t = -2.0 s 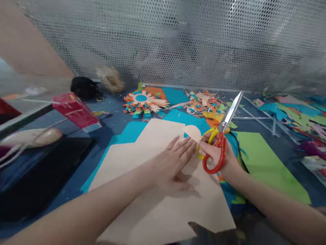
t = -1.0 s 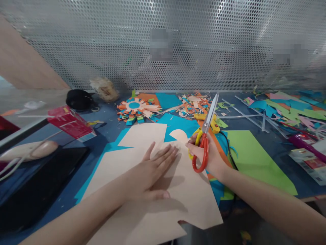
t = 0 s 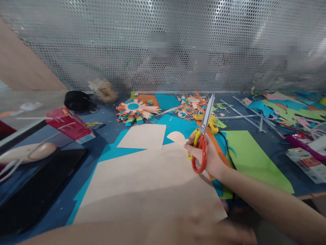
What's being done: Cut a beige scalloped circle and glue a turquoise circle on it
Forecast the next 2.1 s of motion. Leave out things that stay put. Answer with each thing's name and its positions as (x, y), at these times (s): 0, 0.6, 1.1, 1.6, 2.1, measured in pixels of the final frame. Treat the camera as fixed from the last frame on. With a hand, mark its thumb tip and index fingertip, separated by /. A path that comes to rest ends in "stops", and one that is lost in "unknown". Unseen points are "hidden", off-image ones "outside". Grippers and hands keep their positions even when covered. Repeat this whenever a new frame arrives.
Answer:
red and yellow scissors: (202, 133) (198, 139) (197, 135) (191, 147) (193, 148)
folded beige paper semicircle: (177, 137) (171, 146) (165, 133) (156, 128) (169, 135)
left hand: outside/(230, 220) (179, 148)/(175, 152) (167, 141)/(164, 146) (151, 136)/(151, 139) (163, 141)/(163, 148)
right hand: (182, 146)/(192, 141) (176, 155)/(188, 147) (180, 150)/(186, 147) (180, 160)/(188, 148) (181, 155)/(189, 148)

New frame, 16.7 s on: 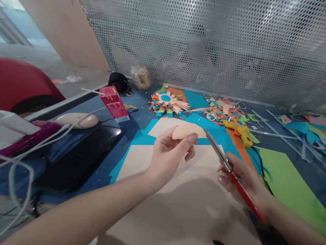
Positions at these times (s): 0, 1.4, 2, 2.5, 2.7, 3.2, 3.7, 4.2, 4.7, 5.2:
folded beige paper semicircle: (189, 131) (192, 125) (198, 130) (199, 131) (199, 131) (198, 130) (190, 138) (193, 142) (196, 147) (193, 138)
left hand: (198, 134)/(194, 139) (198, 135)/(191, 139) (202, 141)/(193, 145) (202, 140)/(195, 145) (202, 140)/(195, 143) (204, 142)/(194, 146) (205, 144)/(202, 147) (206, 146)/(200, 150) (210, 149)/(205, 154) (200, 136)/(191, 143)

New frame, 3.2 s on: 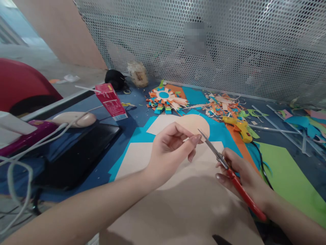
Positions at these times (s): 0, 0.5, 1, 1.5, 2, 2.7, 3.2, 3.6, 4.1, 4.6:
folded beige paper semicircle: (196, 125) (188, 134) (191, 138) (194, 143) (191, 134) (191, 129) (190, 127) (186, 121) (188, 121) (186, 118)
left hand: (201, 137)/(192, 142) (203, 140)/(200, 143) (204, 141)/(198, 146) (209, 144)/(203, 150) (198, 131)/(190, 139) (200, 132)/(197, 139) (198, 130)/(198, 134) (195, 126)/(181, 124) (200, 127)/(192, 130) (197, 127)/(187, 120)
right hand: (212, 175)/(227, 171) (211, 174)/(227, 171) (210, 173)/(226, 170) (210, 172)/(226, 171) (211, 171)/(225, 170) (212, 170)/(225, 167) (212, 168)/(227, 167) stops

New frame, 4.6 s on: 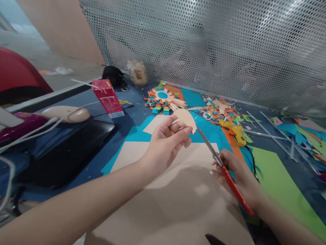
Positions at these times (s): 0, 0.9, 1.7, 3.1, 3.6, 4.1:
folded beige paper semicircle: (185, 119) (198, 124) (198, 123) (198, 126) stops
left hand: (196, 129)/(186, 122) (198, 134)/(193, 135) stops

